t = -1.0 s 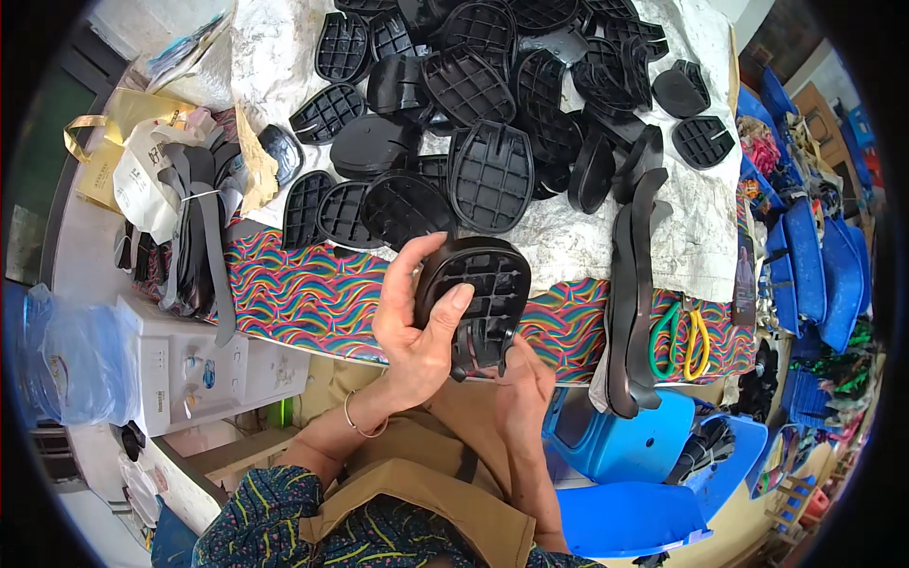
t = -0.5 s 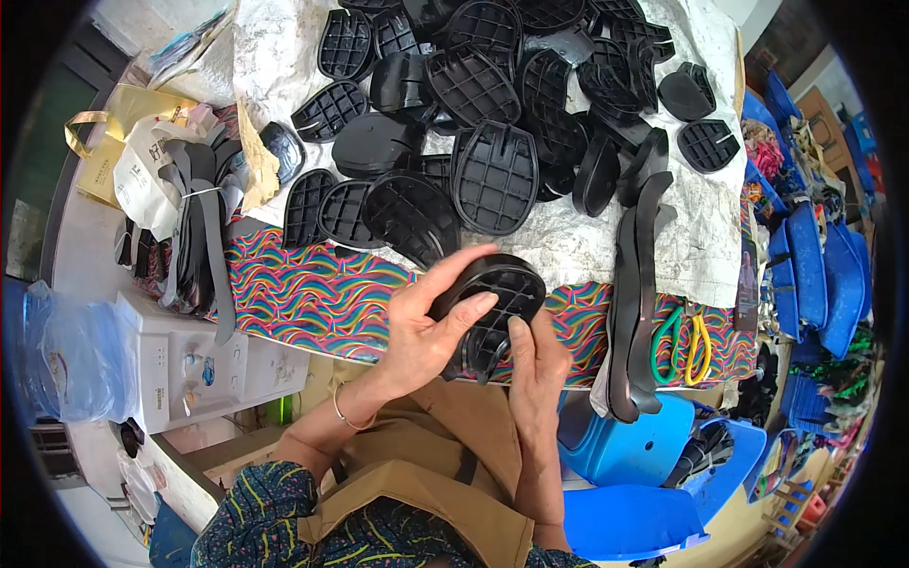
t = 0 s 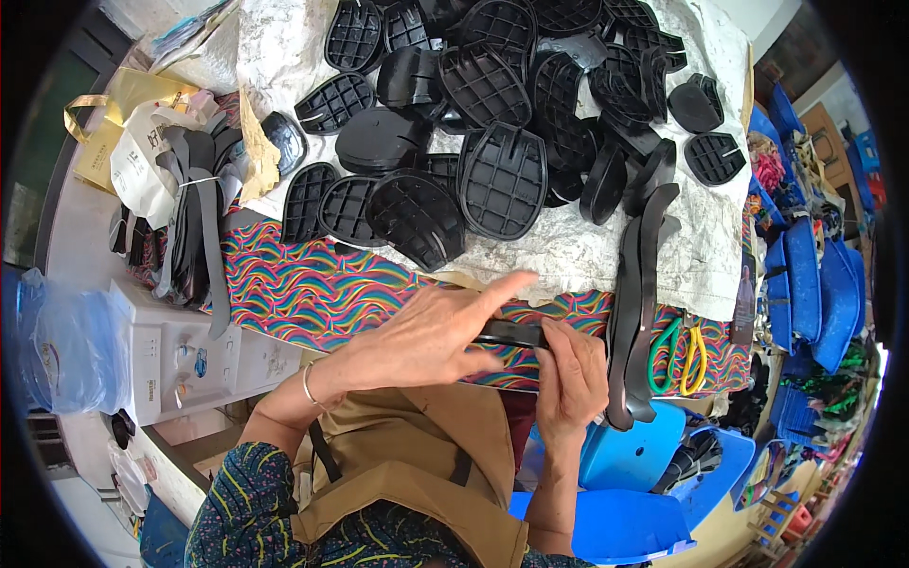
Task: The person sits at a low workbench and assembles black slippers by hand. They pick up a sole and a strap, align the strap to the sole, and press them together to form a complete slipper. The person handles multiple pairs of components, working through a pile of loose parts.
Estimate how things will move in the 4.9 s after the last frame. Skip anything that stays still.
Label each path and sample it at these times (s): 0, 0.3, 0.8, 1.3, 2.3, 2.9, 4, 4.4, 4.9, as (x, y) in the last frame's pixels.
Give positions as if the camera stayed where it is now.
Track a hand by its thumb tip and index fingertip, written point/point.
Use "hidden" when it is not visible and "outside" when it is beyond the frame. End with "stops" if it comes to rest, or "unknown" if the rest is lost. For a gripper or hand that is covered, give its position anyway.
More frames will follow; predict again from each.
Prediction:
black plastic heel sole with edge strip: (504, 335) (509, 356) (507, 356) (505, 350) (493, 325) (513, 314) (548, 319) (515, 307) (526, 321)
left hand: (492, 356)/(521, 278) (477, 353)/(524, 288) (505, 360)/(515, 285) (500, 350)/(510, 281) (486, 329)/(491, 307) (501, 313)/(494, 297) (518, 313)/(522, 272) (484, 317)/(502, 278) (484, 333)/(527, 302)
right hand: (540, 348)/(551, 324) (526, 366)/(543, 329) (496, 367)/(517, 328) (497, 355)/(508, 319) (498, 343)/(515, 310) (513, 329)/(538, 301) (593, 332)/(583, 316) (566, 357)/(582, 326) (540, 338)/(549, 308)

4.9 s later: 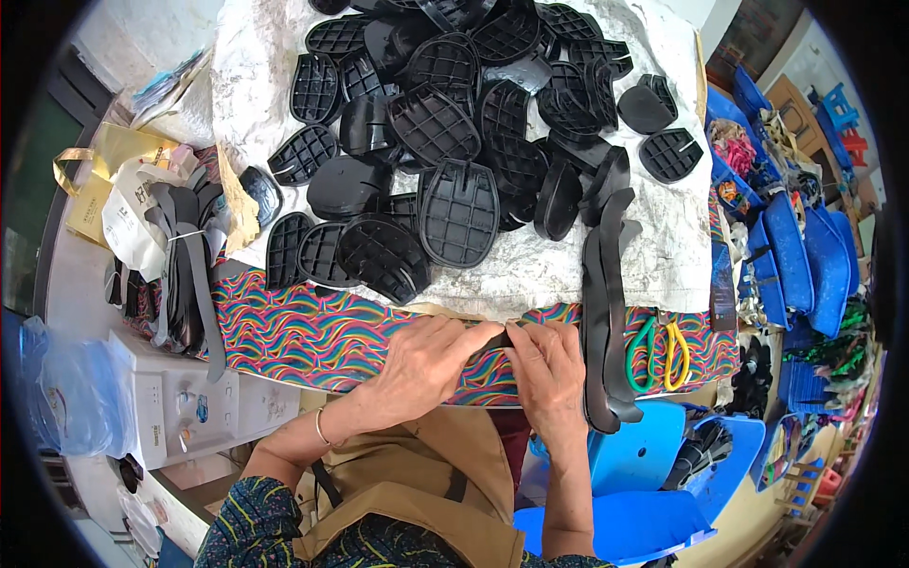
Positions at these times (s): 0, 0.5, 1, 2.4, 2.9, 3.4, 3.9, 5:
black plastic heel sole with edge strip: (494, 341) (482, 355) (486, 350) (527, 345) (506, 359) (479, 376) (465, 383) (435, 365)
left hand: (457, 356)/(492, 323) (454, 363)/(487, 332) (454, 356)/(493, 325) (472, 324)/(502, 336) (471, 309)/(494, 329) (463, 332)/(475, 337) (464, 337)/(474, 347) (428, 314)/(451, 317)
right hand: (511, 355)/(514, 326) (503, 367)/(502, 335) (502, 365)/(517, 351) (590, 365)/(562, 336) (573, 373)/(539, 349) (539, 365)/(510, 354) (513, 361)/(495, 360) (486, 340)/(468, 319)

